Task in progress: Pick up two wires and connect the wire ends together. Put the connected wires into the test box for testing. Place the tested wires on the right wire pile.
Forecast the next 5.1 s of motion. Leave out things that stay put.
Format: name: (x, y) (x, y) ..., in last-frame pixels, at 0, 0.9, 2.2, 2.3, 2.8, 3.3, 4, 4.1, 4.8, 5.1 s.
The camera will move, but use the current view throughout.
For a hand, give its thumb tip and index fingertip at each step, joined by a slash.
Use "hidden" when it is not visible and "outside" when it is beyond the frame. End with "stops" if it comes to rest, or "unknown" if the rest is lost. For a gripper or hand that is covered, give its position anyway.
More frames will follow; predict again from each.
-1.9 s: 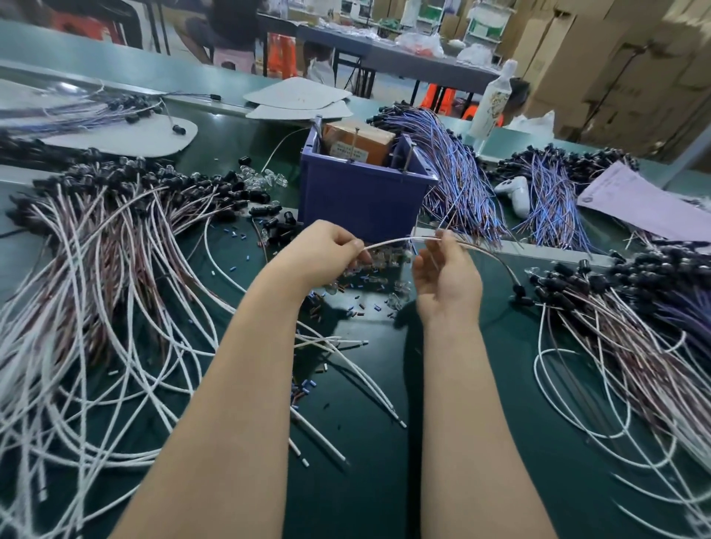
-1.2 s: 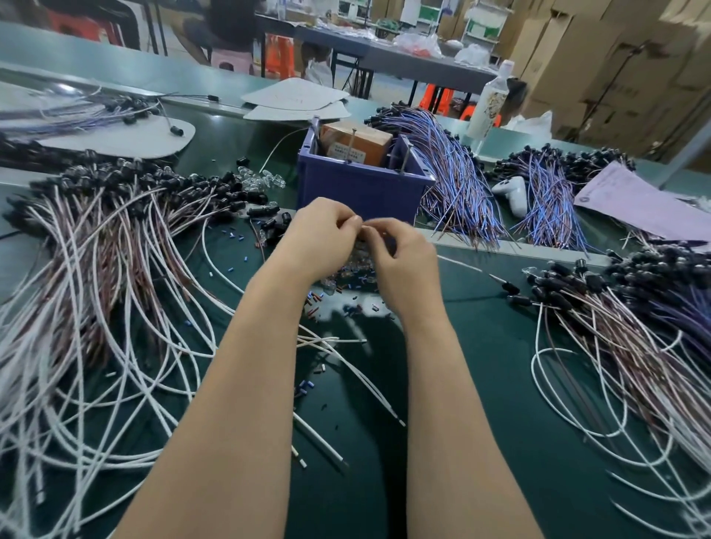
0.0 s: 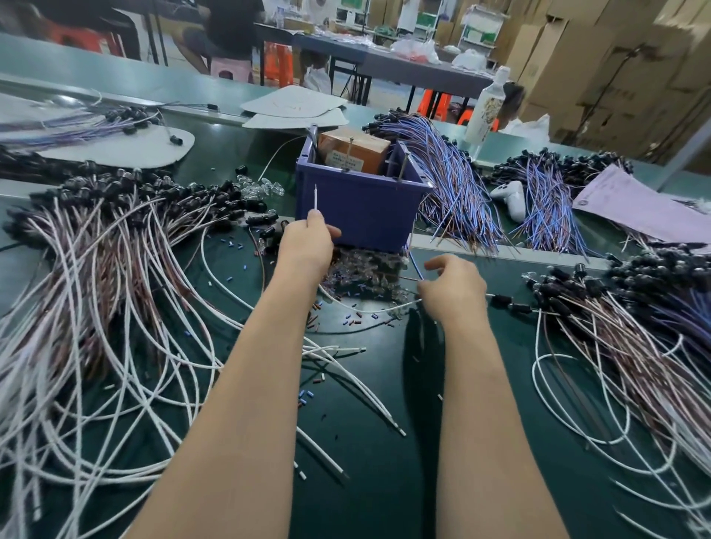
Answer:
white and brown wire pair with black bulb socket: (383, 309) (379, 305) (378, 312) (378, 311) (402, 301) (470, 270) outside (670, 339) hidden hidden
left hand: (313, 212)/(341, 234) (317, 204)/(319, 189) (335, 199)/(338, 190) (335, 199)/(338, 191) (298, 179)/(280, 159) (453, 247)/(448, 264) (646, 237)/(657, 240) (642, 309)/(633, 311) (426, 182)/(443, 170) (238, 177)/(240, 166)
right hand: (422, 286)/(422, 267) (406, 217)/(403, 206) (396, 222)/(389, 211) (396, 222)/(389, 211) (435, 279)/(423, 267) (511, 234)/(508, 227) outside (705, 358)/(696, 357) (404, 271)/(405, 279) (252, 280)/(247, 278)

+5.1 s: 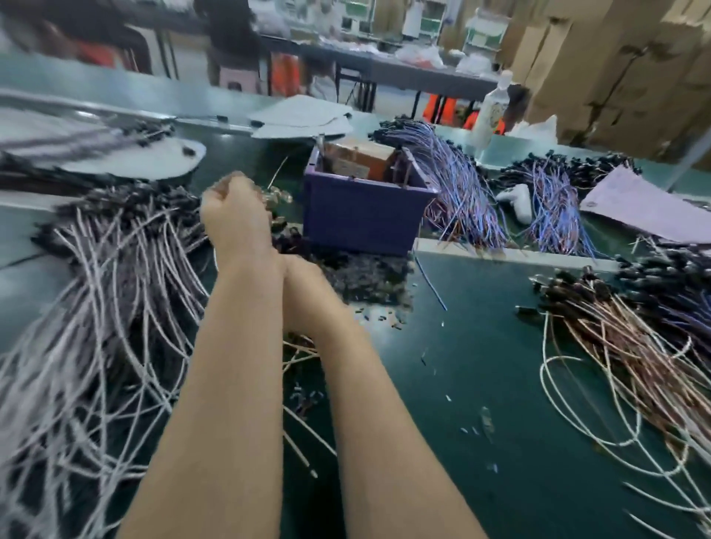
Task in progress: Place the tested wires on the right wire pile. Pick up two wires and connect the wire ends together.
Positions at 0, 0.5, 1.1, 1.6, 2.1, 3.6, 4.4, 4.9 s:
white and brown wire pair with black bulb socket: hidden hidden (345, 239) (363, 291) (402, 248) (384, 254) (344, 248) (388, 359)
left hand: (246, 187)/(248, 176) (208, 204)/(202, 200) (288, 236)/(267, 255) (381, 218)/(383, 228) (377, 254)/(387, 273) (359, 222)/(368, 221) (255, 183)/(281, 180) (355, 242)/(371, 249)
right hand: (261, 285)/(256, 284) (254, 286)/(257, 276) (384, 235)/(376, 224) (348, 264)/(344, 268) (464, 223)/(455, 221) (407, 249)/(405, 251) (370, 248)/(375, 287) (400, 230)/(391, 233)

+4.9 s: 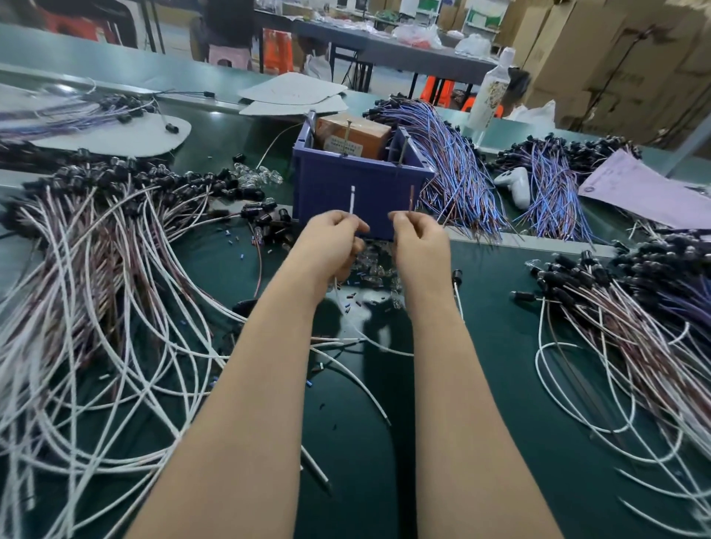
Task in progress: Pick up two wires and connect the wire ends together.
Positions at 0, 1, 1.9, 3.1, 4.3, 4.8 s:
white and brown wire pair with black bulb socket: (383, 347) (373, 361) (374, 367) (372, 369) (362, 338) (336, 293)
left hand: (350, 225)/(367, 232) (367, 225)/(366, 247) (349, 220)/(352, 245) (339, 204)/(345, 230) (312, 198)/(328, 186) (255, 134)/(250, 110)
right hand: (398, 212)/(388, 215) (368, 240)/(367, 263) (360, 249)/(359, 263) (362, 244)/(362, 262) (424, 228)/(415, 215) (398, 234)/(397, 225)

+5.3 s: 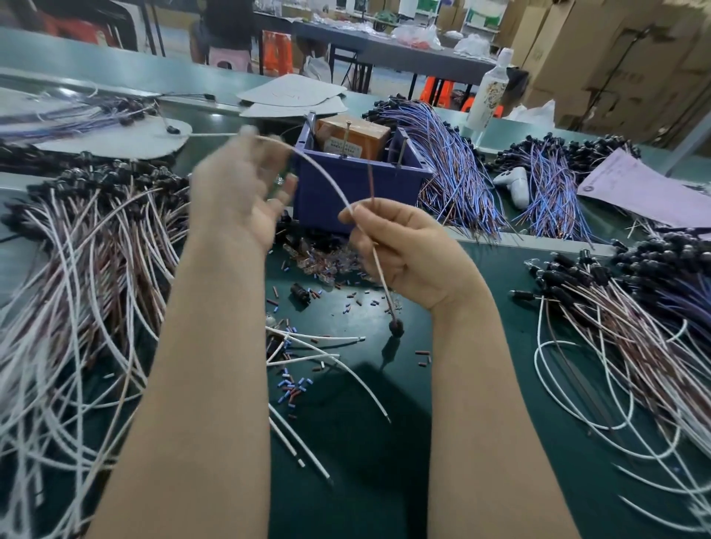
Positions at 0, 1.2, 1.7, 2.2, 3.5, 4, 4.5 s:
white and brown wire pair with black bulb socket: (350, 208) (325, 295) hidden hidden (343, 227) (327, 314) (337, 324)
left hand: (269, 128)/(285, 133) (265, 162)/(285, 161) unknown
right hand: (348, 217)/(340, 225) (414, 215)/(400, 213) unknown

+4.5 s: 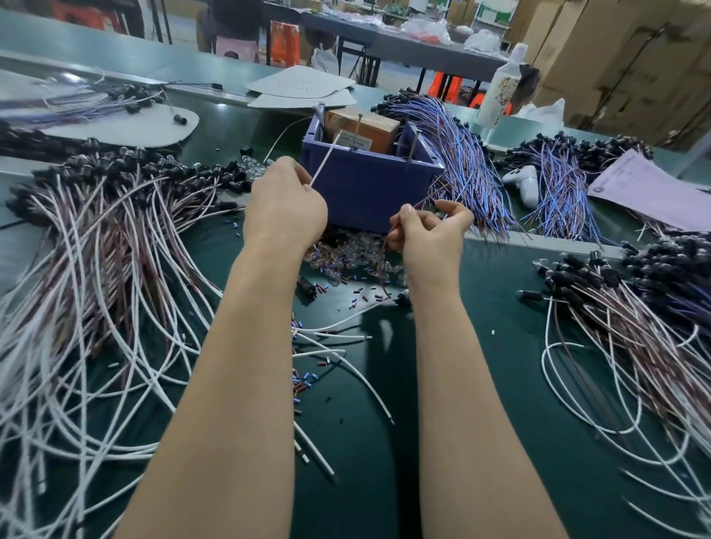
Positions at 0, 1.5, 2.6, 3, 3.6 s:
left hand: (300, 185)/(310, 177) (323, 193)/(339, 176) (331, 191)/(346, 175) (334, 192)/(349, 177) (337, 192)/(354, 177)
right hand: (408, 210)/(430, 207) (397, 209)/(401, 189) (405, 211)/(406, 189) (394, 211)/(397, 184) (392, 215)/(397, 184)

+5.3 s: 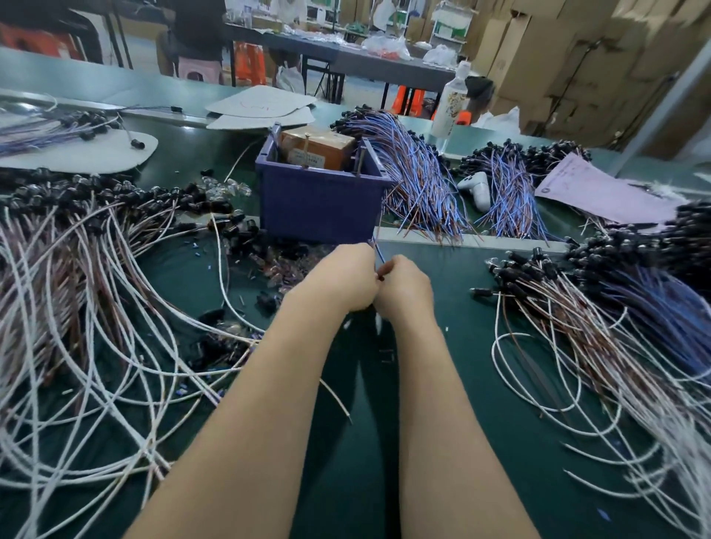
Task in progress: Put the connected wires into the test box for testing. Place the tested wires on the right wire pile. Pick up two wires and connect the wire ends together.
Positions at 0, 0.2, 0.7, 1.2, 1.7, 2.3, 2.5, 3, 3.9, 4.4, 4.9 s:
white and brown wire pair with black bulb socket: (378, 278) (379, 282) (494, 266) (668, 241) (598, 313) hidden hidden hidden hidden hidden hidden
white and brown wire pair with black bulb socket: hidden hidden hidden hidden hidden hidden hidden (164, 221) (388, 163) (367, 178) (329, 218)
right hand: (376, 281)/(380, 274) (378, 285)/(380, 275) (429, 162)/(368, 164) (705, 260)/(692, 273) (606, 318)/(606, 310) (232, 277)/(225, 284) (221, 268)/(233, 260) (225, 269)/(226, 261) (353, 179)/(338, 175) (391, 229)/(373, 238) (312, 266)/(299, 272)

